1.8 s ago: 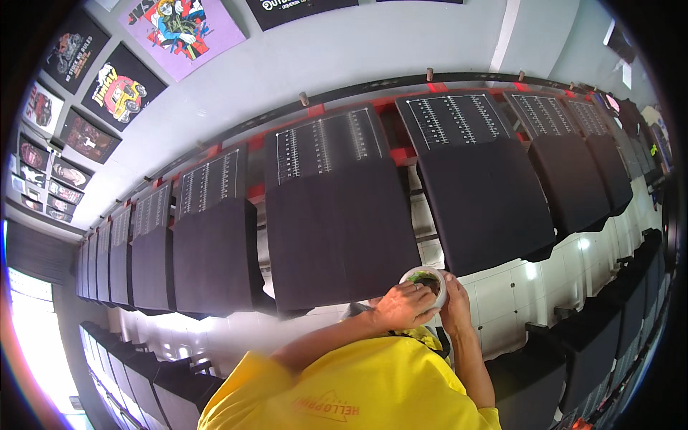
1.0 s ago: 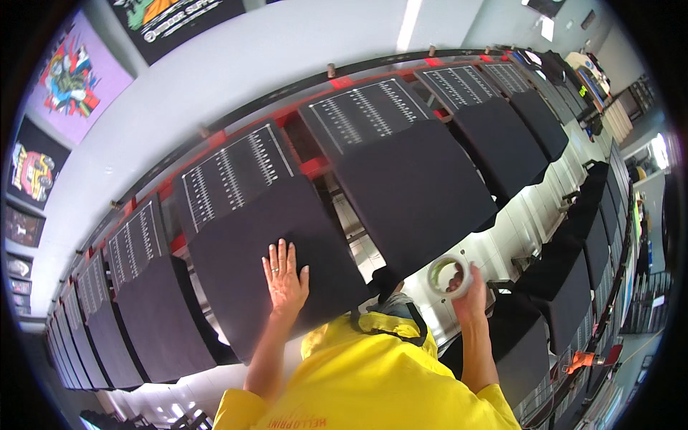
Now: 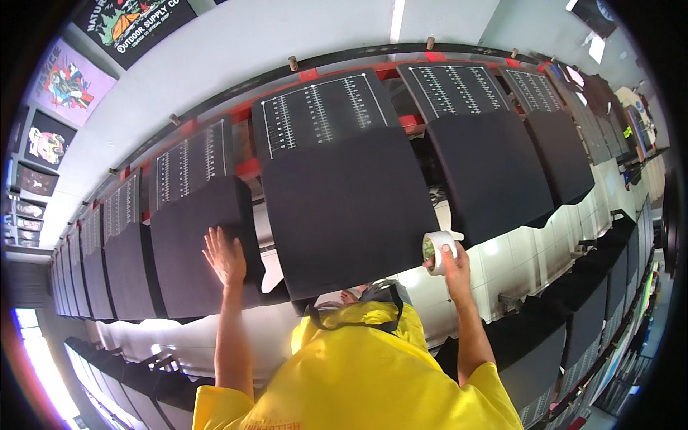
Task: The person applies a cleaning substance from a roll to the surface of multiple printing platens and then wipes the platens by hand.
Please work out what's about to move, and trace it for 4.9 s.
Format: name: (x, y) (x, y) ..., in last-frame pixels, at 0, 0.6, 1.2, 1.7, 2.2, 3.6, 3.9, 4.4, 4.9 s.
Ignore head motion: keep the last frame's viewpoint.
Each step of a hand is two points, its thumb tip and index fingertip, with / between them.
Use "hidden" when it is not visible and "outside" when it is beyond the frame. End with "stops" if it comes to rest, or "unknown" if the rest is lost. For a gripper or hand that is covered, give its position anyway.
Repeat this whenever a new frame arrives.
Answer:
white tape roll with green-printed core: (439, 253) (447, 246) (423, 157) (410, 126) (442, 247) (428, 251) (414, 206) (380, 114) (412, 227)
right hand: (445, 245)/(437, 243) (453, 232)/(444, 239) (427, 143)/(425, 159) (410, 108)/(409, 123) (449, 236)/(444, 248) (435, 239)/(429, 248) (420, 197)/(416, 209) (379, 95)/(378, 108) (418, 214)/(415, 226)

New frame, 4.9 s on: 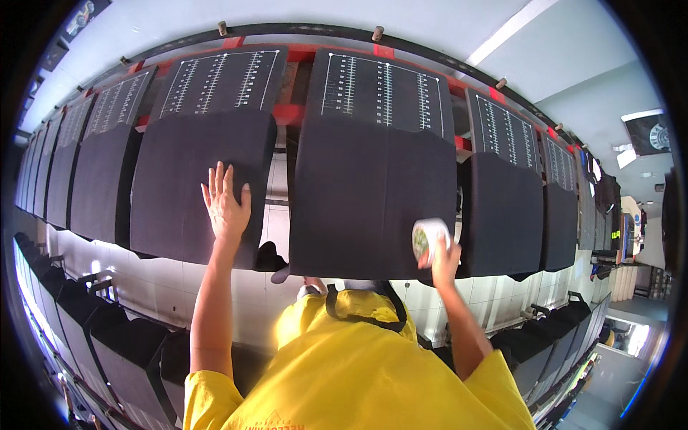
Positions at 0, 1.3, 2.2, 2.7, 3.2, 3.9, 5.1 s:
white tape roll with green-printed core: (430, 242) (427, 203) (419, 142) (419, 156) (408, 247) (404, 115) (397, 168)
right hand: (442, 234)/(430, 241) (440, 191)/(428, 200) (432, 128)/(420, 139) (432, 143)/(420, 152) (423, 243)/(409, 252) (417, 98)/(405, 111) (411, 154)/(399, 166)

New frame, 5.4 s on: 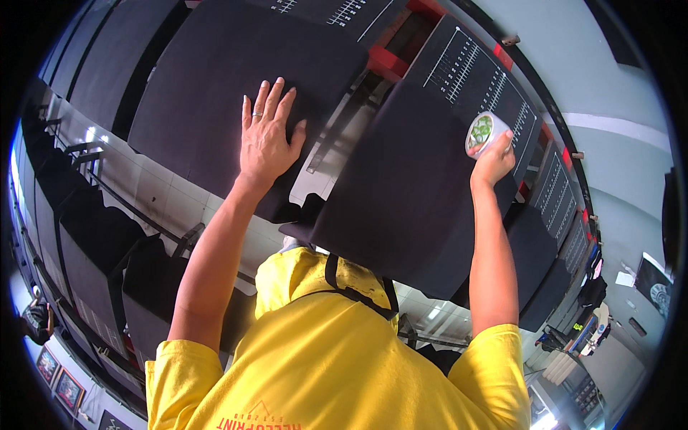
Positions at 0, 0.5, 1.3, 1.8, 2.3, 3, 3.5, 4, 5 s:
white tape roll with green-printed core: (488, 135) (443, 212) (371, 264) (350, 260) (442, 291) (408, 266) (455, 131) (448, 135) (452, 86)
right hand: (510, 132)/(488, 133) (463, 209)/(443, 212) (374, 268)/(381, 270) (349, 263)/(359, 261) (447, 293)/(440, 293) (416, 263)/(405, 259) (469, 121)/(453, 127) (466, 123)/(447, 126) (469, 72)/(451, 80)

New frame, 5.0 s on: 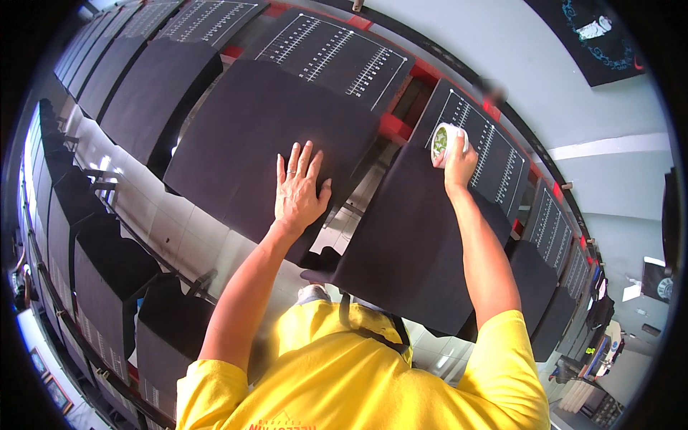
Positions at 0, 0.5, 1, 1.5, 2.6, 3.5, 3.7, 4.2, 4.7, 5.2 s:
white tape roll with green-printed core: (448, 145) (408, 246) (412, 204) (432, 140) (408, 161) (329, 292) (374, 291) (445, 280) (450, 271) (459, 250)
right hand: (462, 131)/(448, 139) (420, 239)/(407, 246) (422, 200)/(408, 205) (446, 128)/(428, 137) (421, 152)/(405, 157) (341, 286)/(336, 289) (381, 293)/(373, 297) (464, 273)/(449, 276) (468, 261)/(452, 265) (478, 239)/(463, 243)

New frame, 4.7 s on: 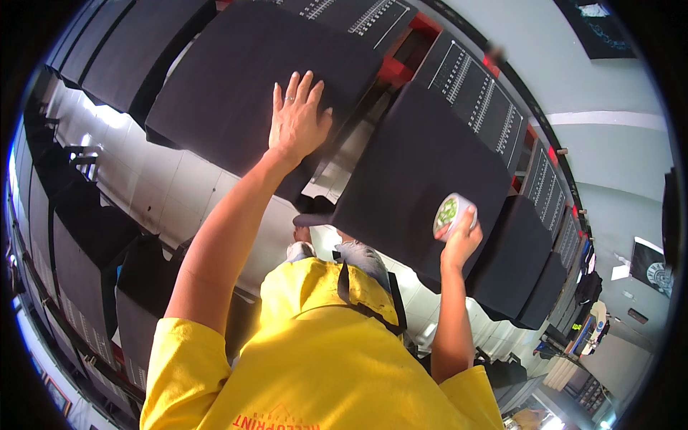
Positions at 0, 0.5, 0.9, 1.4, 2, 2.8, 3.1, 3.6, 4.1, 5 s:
white tape roll with green-printed core: (455, 217) (464, 196) (478, 165) (488, 139) (466, 185) (429, 263) (448, 220) (475, 127) (452, 177) (501, 154)
right hand: (474, 206)/(456, 212) (484, 184)/(467, 189) (498, 152)/(480, 158) (506, 126)/(489, 133) (489, 173)/(469, 180) (447, 262)/(429, 260) (467, 217)/(447, 220) (492, 117)/(473, 120) (464, 174)/(447, 178) (511, 152)/(496, 153)

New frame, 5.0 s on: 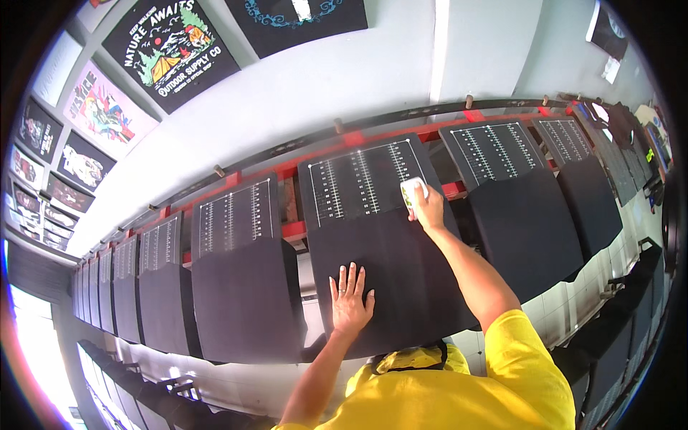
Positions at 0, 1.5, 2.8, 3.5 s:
white tape roll with green-printed core: (414, 193) (542, 252) (538, 245) (456, 295)
left hand: (371, 291)/(361, 269) (406, 319)/(391, 298) (414, 264)/(388, 252) (443, 301)/(433, 301)
right hand: (416, 184)/(412, 195) (529, 260)/(538, 262) (527, 254)/(535, 255) (472, 317)/(466, 312)

